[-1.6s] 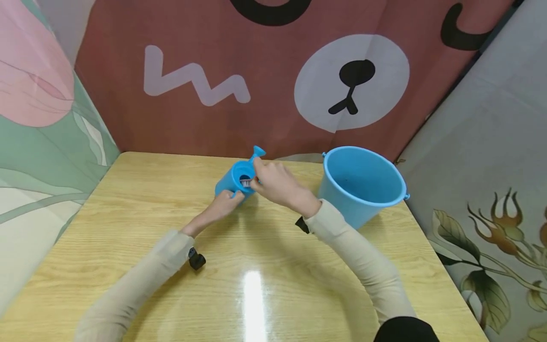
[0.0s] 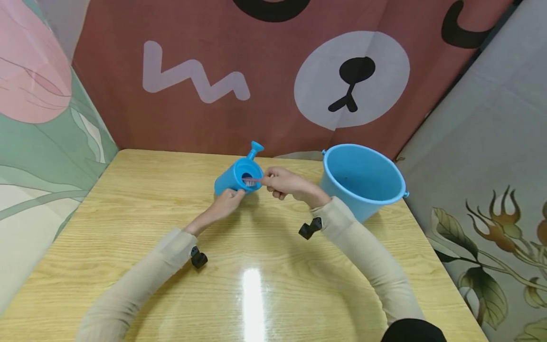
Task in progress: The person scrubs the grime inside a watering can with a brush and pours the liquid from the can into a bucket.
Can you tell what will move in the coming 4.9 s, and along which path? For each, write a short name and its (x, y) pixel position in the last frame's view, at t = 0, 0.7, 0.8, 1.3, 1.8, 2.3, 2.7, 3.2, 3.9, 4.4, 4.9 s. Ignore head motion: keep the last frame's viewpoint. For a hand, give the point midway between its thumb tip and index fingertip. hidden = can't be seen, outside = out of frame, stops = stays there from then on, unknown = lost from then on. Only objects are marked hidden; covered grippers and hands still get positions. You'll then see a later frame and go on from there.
pink scrub brush: (261, 181) (261, 180) (261, 179) (262, 178) (263, 178) (262, 178) (262, 174) (268, 166) (268, 171) stops
right hand: (265, 184) (265, 182) (265, 181) (266, 179) (267, 181) (263, 180) (263, 173) (271, 164) (277, 173) (275, 175) (278, 183)

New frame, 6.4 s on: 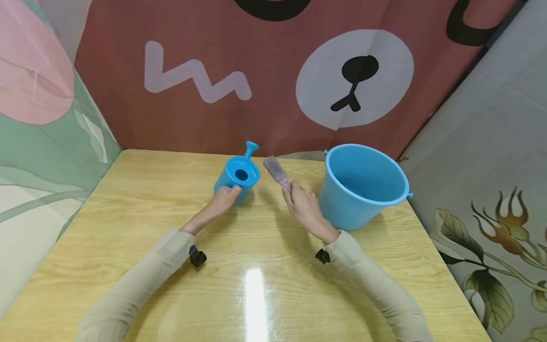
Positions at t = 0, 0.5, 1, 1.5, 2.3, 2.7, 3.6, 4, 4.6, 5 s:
pink scrub brush: (283, 180) (282, 185) (286, 190) (290, 199) (291, 209) stops
right hand: (289, 190) (289, 194) (290, 202) (291, 211) (290, 220) (290, 222) (290, 221) (289, 218) (294, 207) (304, 207)

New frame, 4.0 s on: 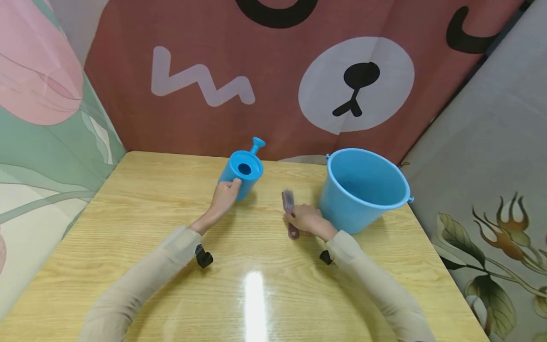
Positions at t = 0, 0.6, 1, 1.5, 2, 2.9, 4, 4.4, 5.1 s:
blue watering can: (242, 173) (240, 174) (239, 175) (240, 174) (239, 173) (238, 174) (241, 171) (246, 166) (256, 162)
left hand: (238, 189) (235, 189) (234, 190) (234, 190) (233, 188) (232, 190) (236, 185) (242, 181) (254, 177)
right hand: (291, 220) (295, 209) (306, 210) (339, 199) (371, 190) (408, 175) (411, 184) stops

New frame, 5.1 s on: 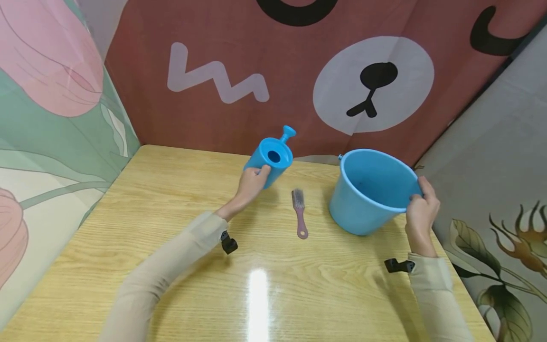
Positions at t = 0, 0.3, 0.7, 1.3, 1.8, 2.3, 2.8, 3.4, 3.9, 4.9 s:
blue watering can: (269, 161) (275, 157) (279, 157) (289, 155) (299, 152) (308, 151) (317, 150) (321, 149) (323, 147) (325, 143)
left hand: (266, 175) (271, 172) (276, 172) (286, 171) (298, 168) (312, 168) (324, 171) (331, 170) (334, 169) (335, 168)

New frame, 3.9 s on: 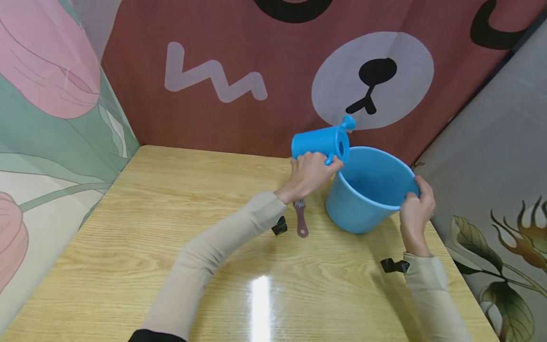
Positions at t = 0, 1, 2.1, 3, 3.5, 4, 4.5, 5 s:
blue watering can: (321, 145) (323, 142) (327, 139) (330, 138) stops

